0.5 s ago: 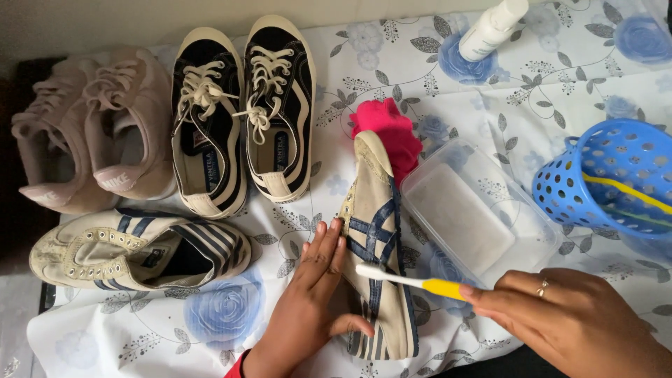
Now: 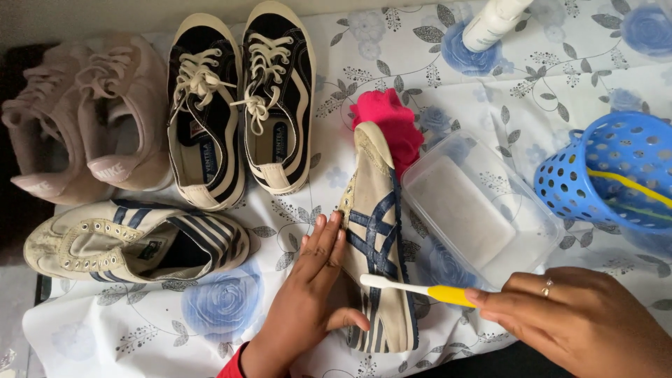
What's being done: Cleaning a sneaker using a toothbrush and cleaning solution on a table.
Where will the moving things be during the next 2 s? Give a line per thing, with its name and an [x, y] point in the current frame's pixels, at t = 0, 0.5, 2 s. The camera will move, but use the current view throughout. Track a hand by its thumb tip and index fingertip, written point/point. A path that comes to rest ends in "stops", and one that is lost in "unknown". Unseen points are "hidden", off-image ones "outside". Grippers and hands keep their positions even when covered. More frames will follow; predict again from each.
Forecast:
yellow and white toothbrush: [435, 292] [445, 272] [441, 259]
left hand: [371, 327]/[344, 233] [374, 316]/[339, 232] [368, 307]/[332, 230]
right hand: [496, 325]/[466, 295] [509, 304]/[488, 284] [497, 290]/[472, 261]

